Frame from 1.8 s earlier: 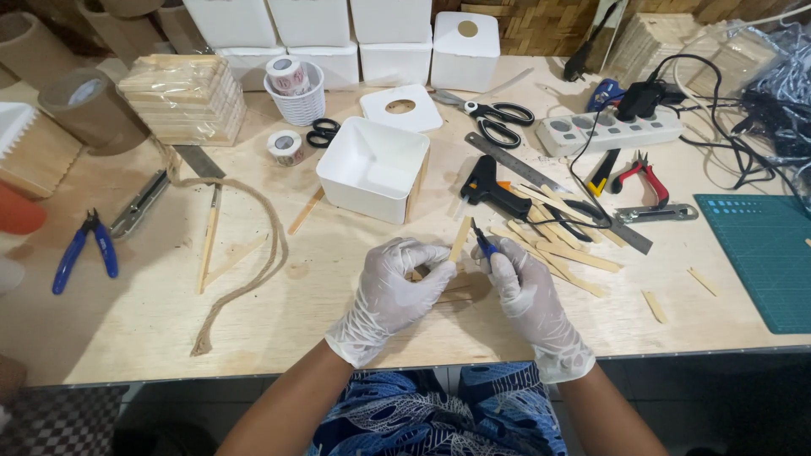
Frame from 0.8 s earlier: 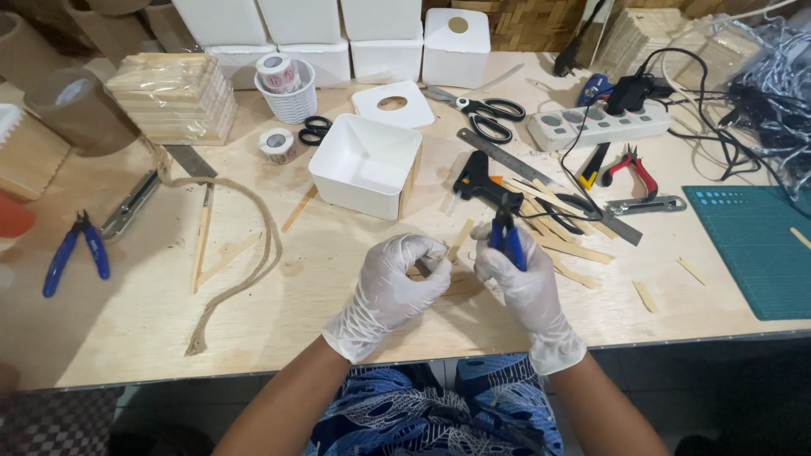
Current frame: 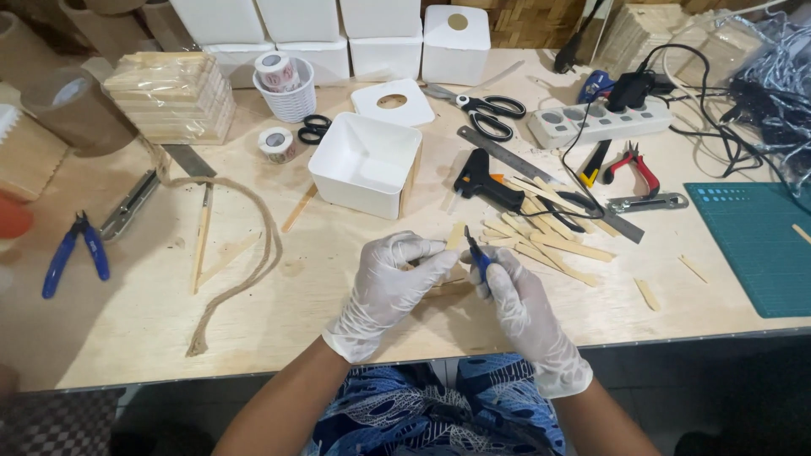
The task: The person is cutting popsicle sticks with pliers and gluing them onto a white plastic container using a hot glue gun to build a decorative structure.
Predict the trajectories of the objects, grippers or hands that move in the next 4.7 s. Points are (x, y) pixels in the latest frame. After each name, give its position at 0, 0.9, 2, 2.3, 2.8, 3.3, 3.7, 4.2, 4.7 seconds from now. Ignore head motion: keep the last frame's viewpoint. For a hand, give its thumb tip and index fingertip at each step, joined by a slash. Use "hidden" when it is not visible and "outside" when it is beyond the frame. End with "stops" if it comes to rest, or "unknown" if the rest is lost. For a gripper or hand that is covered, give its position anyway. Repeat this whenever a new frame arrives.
right hand: (491, 261)/(465, 263) (486, 262)/(466, 261) (483, 265)/(465, 279) (487, 265)/(466, 278) (484, 264)/(465, 277) (482, 264)/(466, 269) (475, 272)/(469, 266) (483, 267)/(457, 257) (484, 269)/(458, 258)

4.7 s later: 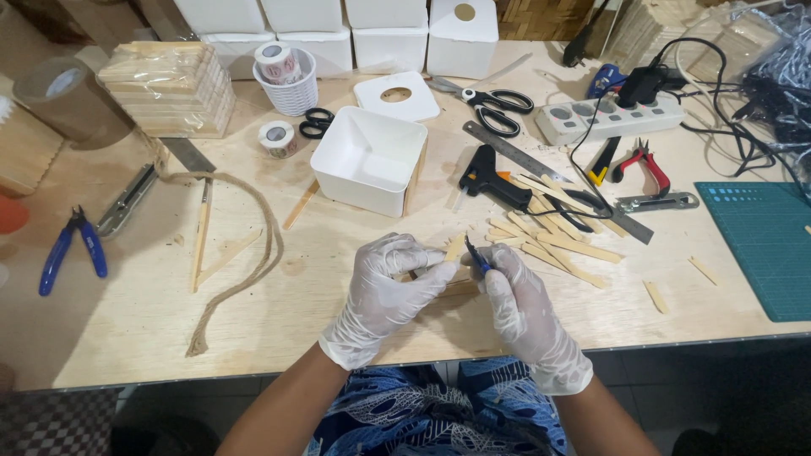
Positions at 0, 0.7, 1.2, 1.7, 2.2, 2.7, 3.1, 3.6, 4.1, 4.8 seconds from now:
blue-handled cutting pliers: (479, 262) (480, 264) (479, 265) (504, 252) (520, 271) (532, 276) stops
black hot glue gun: (489, 179) (489, 179) (489, 179) (489, 179) (489, 179) (491, 181) (503, 155) (552, 172) (506, 192) (509, 186)
wooden popsicle stick: (454, 251) (455, 252) (455, 253) (452, 247) (440, 253) (409, 230) (443, 195) (446, 194) (449, 196) (450, 198)
left hand: (457, 267)/(447, 253) (455, 270)/(448, 256) (456, 271)/(448, 260) (457, 263)/(447, 255) (445, 268)/(446, 261) (402, 247)/(417, 233) (434, 211)/(437, 201) (441, 214)/(442, 211) (445, 215)/(444, 213) (446, 217)/(447, 216)
right hand: (492, 270)/(464, 258) (489, 270)/(465, 261) (487, 273)/(470, 266) (510, 260)/(480, 263) (508, 281)/(524, 255) (494, 209)/(514, 165) (507, 175)/(517, 154) (536, 195)/(539, 179) (493, 211)/(500, 208) (497, 203)/(506, 216)

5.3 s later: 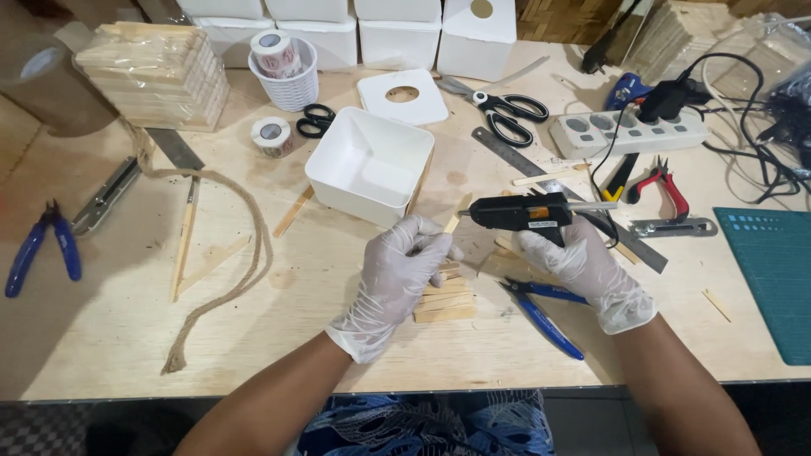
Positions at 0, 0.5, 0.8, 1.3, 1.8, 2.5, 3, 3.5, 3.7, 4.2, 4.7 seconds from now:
black hot glue gun: (520, 213) (520, 214) (520, 213) (520, 211) (520, 212) (504, 225) (505, 179) (502, 183) (514, 198) stops
wooden popsicle stick: (454, 220) (453, 220) (453, 221) (455, 217) (455, 214) (452, 218) (430, 196) (424, 187) (463, 236) (481, 270) (513, 295)
left hand: (450, 241)/(449, 239) (450, 239)/(448, 238) (449, 240)/(447, 239) (449, 236)/(448, 234) (447, 236)/(448, 233) (445, 235)/(446, 233) (427, 214)/(423, 204) (434, 217)/(426, 207) (473, 260)/(465, 251) (485, 282)/(479, 265) (396, 229)/(403, 174)
right hand: (500, 222)/(510, 239) (503, 222)/(509, 233) (502, 220)/(508, 231) (500, 228)/(509, 236) (502, 228)/(513, 235) (498, 242)/(515, 235) (517, 208)/(525, 182) (489, 205)/(489, 189) (472, 261)/(450, 274) (491, 293)/(468, 297) (522, 312)/(516, 324)

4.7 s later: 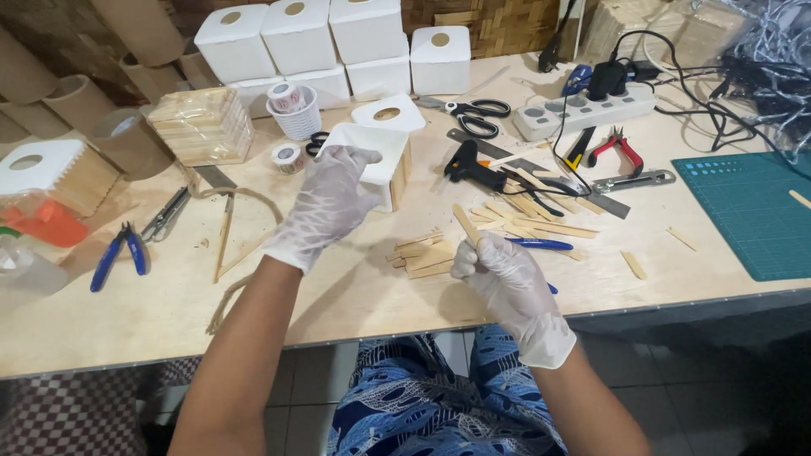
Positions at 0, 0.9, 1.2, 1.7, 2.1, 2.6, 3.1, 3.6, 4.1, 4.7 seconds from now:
open white plastic container with stick-covered side: (367, 163) (417, 185) (416, 183) (414, 182) (414, 179) (407, 182) (412, 188) stops
wooden popsicle stick: (468, 228) (429, 227) (422, 223) (425, 223) (422, 221) (419, 222) (416, 225) stops
left hand: (379, 199)/(379, 156) (423, 226)/(422, 222) (423, 221)/(422, 217) (432, 236)/(423, 222) (425, 218)/(414, 223) (416, 227)/(403, 229) (415, 225)/(400, 229) (409, 215)/(389, 235) (406, 216)/(379, 236) (417, 205)/(404, 212)
right hand: (477, 240)/(474, 251) (446, 234)/(450, 245) (439, 231)/(443, 242) (446, 229)/(450, 234) (434, 223)/(440, 228) (428, 220)/(437, 221) (428, 223)/(442, 226) (426, 225)/(442, 227) (421, 227)/(441, 229) (429, 231)/(440, 228)

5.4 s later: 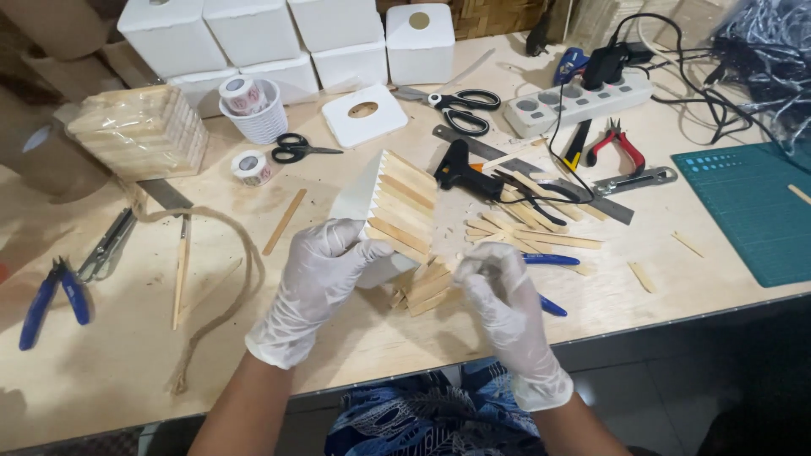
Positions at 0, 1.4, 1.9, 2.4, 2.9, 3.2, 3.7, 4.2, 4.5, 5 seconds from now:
blue-handled cutting pliers: (542, 270) (542, 270) (542, 270) (542, 270) (542, 270) (542, 270) (542, 270) (515, 268) (520, 216) (458, 228)
open white plastic container with stick-covered side: (384, 215) (346, 197) (346, 187) (348, 194) stops
wooden popsicle stick: hidden hidden hidden hidden hidden (444, 233) (408, 194) (430, 216) (431, 219) (419, 216)
left hand: (400, 241)/(390, 234) (419, 215)/(388, 207) (417, 210)/(392, 191) (384, 304)/(371, 291) (404, 317)/(398, 304) (414, 256)/(408, 231) (412, 205)/(427, 220) (428, 227)/(443, 236) (429, 227)/(440, 241) (416, 224)/(426, 233)
right hand: (461, 273)/(467, 257) (585, 261)/(590, 260) (582, 263)/(591, 260) (563, 271)/(566, 266) (451, 289)/(454, 275) (450, 246)/(453, 231) (546, 220)/(549, 203) (518, 297)/(537, 253) (540, 248)/(511, 218) (468, 244)/(460, 211)

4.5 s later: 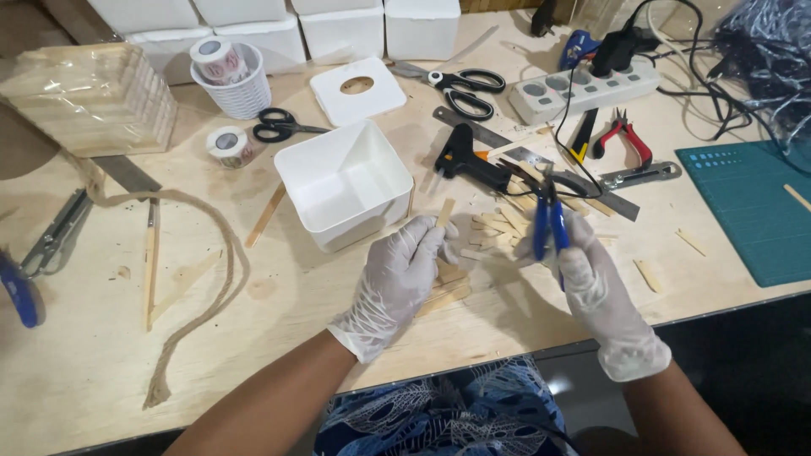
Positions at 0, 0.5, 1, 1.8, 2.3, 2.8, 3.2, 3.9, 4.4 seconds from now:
blue-handled cutting pliers: (549, 218) (471, 227) (473, 233) (475, 234) (481, 238) (478, 233) (477, 235) (479, 241) (494, 238)
wooden popsicle stick: (444, 217) (432, 214) (440, 225) (445, 229) (445, 229) (445, 228) (445, 227) (445, 228) (430, 204)
left hand: (441, 226)/(453, 241) (430, 223)/(439, 233) (446, 235)/(448, 240) (445, 240)/(453, 249) (446, 241)/(453, 246) (449, 242)/(456, 241) (450, 242)/(457, 239) (446, 241)/(456, 261) (433, 222)/(442, 248)
right hand: (567, 253)/(527, 216) (481, 244)/(471, 206) (483, 244)/(471, 218) (481, 244)/(469, 223) (480, 242)/(473, 226) (480, 245)/(467, 225) (477, 245)/(466, 224) (476, 252)/(472, 240) (485, 241)/(481, 223)

